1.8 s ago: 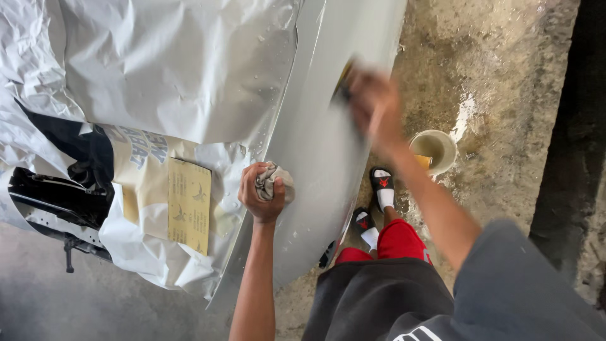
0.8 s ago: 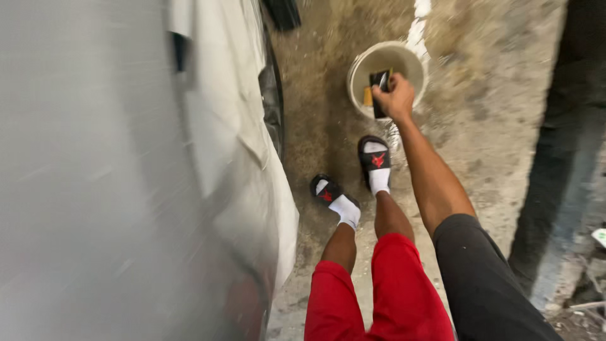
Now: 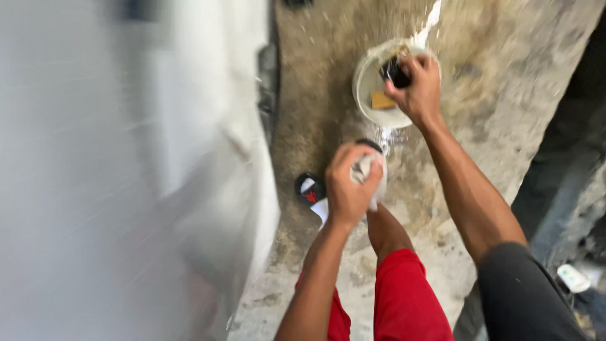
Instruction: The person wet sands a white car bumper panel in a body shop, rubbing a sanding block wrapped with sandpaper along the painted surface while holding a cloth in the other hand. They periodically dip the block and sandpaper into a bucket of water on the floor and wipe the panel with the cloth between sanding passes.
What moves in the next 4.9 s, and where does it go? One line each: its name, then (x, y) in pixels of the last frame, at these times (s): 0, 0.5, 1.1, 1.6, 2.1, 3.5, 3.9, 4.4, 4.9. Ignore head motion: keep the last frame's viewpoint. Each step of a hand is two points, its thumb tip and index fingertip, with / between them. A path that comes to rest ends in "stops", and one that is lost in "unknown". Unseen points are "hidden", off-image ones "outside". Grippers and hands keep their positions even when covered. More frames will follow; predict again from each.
black sanding block wrapped with sandpaper: (397, 70) outside outside hidden hidden hidden (19, 257) outside outside
crumpled white cloth: (367, 173) hidden outside outside outside outside outside outside outside
right hand: (385, 81)/(398, 60) outside (26, 309)/outside unknown

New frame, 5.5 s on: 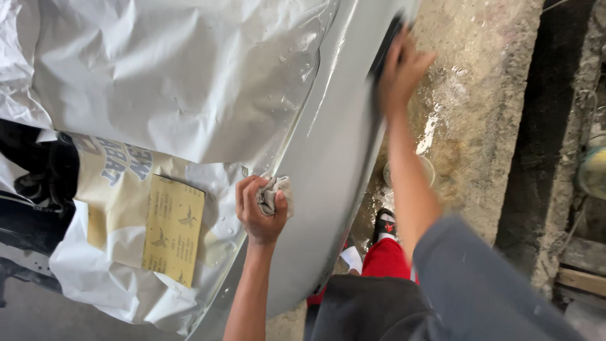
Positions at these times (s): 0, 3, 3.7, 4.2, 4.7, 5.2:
black sanding block wrapped with sandpaper: (390, 45) (336, 162) (302, 231) (284, 241) (306, 195) (335, 139)
crumpled white cloth: (275, 196) (278, 188) (262, 222) (216, 280) (320, 171) (216, 290)
left hand: (281, 188)/(264, 181) (282, 177)/(265, 171) (260, 215)/(247, 214) (221, 270)/(207, 276) (310, 166)/(305, 171) (216, 275)/(211, 283)
right hand: (395, 44)/(401, 33) (341, 164)/(351, 142) (311, 236)/(300, 224) (289, 253)/(278, 239) (318, 192)/(318, 166) (323, 156)/(315, 136)

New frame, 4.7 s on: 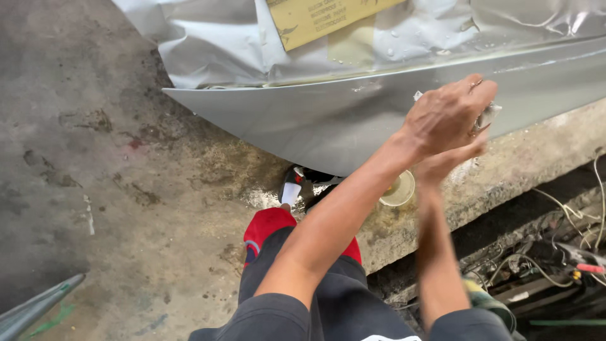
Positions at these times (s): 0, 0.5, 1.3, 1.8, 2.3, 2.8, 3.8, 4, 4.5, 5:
black sanding block wrapped with sandpaper: (427, 120) (507, 109) (331, 81) (522, 73) (455, 109) (318, 106) (427, 82) (308, 79) (345, 71) (475, 78)
crumpled white cloth: (483, 116) (279, 95) (278, 137) (270, 150) (261, 166) (297, 139) (298, 135) (290, 134) (297, 128) (300, 131)
left hand: (480, 104)/(472, 102) (293, 85)/(285, 85) (281, 126)/(270, 129) (272, 139)/(262, 142) (261, 154)/(253, 158) (297, 130)/(286, 133) (288, 129)/(282, 134) (278, 129)/(275, 131) (285, 131)/(282, 130) (289, 131)/(285, 129)
right hand: (432, 128)/(460, 111) (471, 110)/(498, 89) (338, 105)/(331, 81) (500, 83)/(513, 57) (436, 121)/(437, 107) (330, 136)/(321, 128) (419, 99)/(413, 96) (339, 100)/(321, 94) (355, 92)/(345, 89) (455, 92)/(451, 83)

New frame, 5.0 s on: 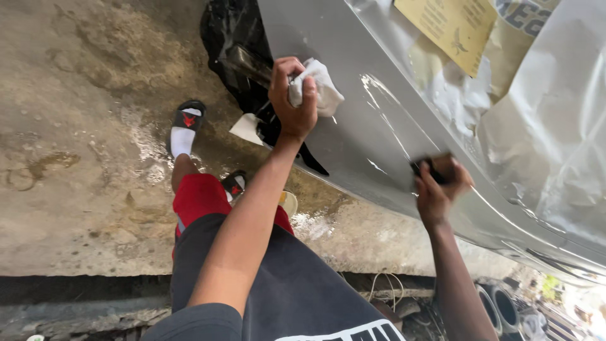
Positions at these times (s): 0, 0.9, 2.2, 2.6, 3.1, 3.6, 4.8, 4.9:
black sanding block wrapped with sandpaper: (434, 169) outside (291, 214) (284, 206) (343, 225) (391, 156) (443, 157) (443, 160)
crumpled white cloth: (315, 87) (316, 94) (275, 202) (263, 193) (318, 221) (363, 96) (276, 79) (273, 73)
left hand: (310, 77)/(302, 71) (305, 77)/(304, 75) (284, 205)/(283, 197) (270, 196)/(271, 188) (324, 220)/(325, 210) (371, 113)/(377, 93) (269, 72)/(258, 76) (265, 66)/(253, 69)
right hand: (413, 168)/(420, 160) (320, 24)/outside (299, 203)/(302, 202) (286, 196)/(297, 196) (332, 225)/(346, 215) (376, 160)/(389, 142) (422, 157)/(424, 140) (424, 161)/(427, 149)

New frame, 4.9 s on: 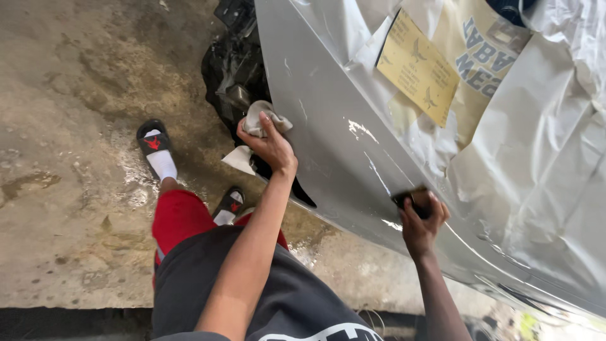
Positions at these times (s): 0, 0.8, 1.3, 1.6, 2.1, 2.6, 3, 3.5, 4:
black sanding block wrapped with sandpaper: (414, 202) (371, 114) (403, 159) (290, 3) outside (324, 34) (347, 94) (326, 30) outside
crumpled white cloth: (265, 119) (302, 125) (299, 130) (278, 82) (273, 91) (243, 35) (237, 64) (241, 72) (244, 62)
left hand: (259, 114)/(248, 115) (313, 128)/(294, 118) (300, 128)/(284, 117) (280, 76)/(265, 70) (275, 79)/(263, 73) (247, 29)/(231, 19) (241, 55)/(227, 46) (247, 65)/(232, 55) (249, 60)/(236, 51)
right hand: (397, 201)/(400, 191) (368, 139)/(371, 123) (391, 167)/(394, 153) (297, 25)/(293, 5) (291, 22)/outside (314, 62)/(309, 35) (336, 101)/(336, 74) (318, 61)/(317, 32) (296, 21)/outside

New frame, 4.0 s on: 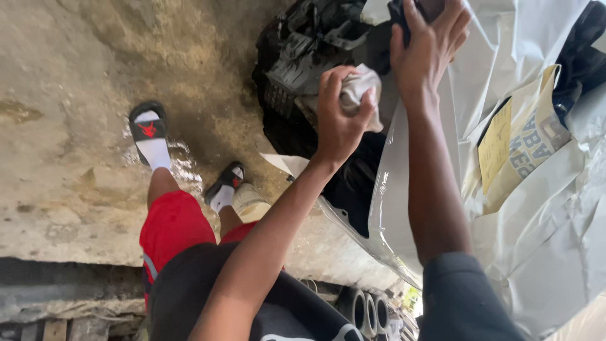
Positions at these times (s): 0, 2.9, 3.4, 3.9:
black sanding block wrapped with sandpaper: (417, 11) (381, 222) (389, 170) (424, 72)
crumpled white cloth: (362, 93) (323, 171) (309, 174) (248, 215)
left hand: (368, 94)/(357, 77) (331, 165)/(320, 152) (314, 170)/(303, 160) (239, 196)/(240, 184)
right hand: (404, 49)/(415, 20) (366, 213)/(371, 201) (381, 170)/(383, 173) (400, 96)/(416, 91)

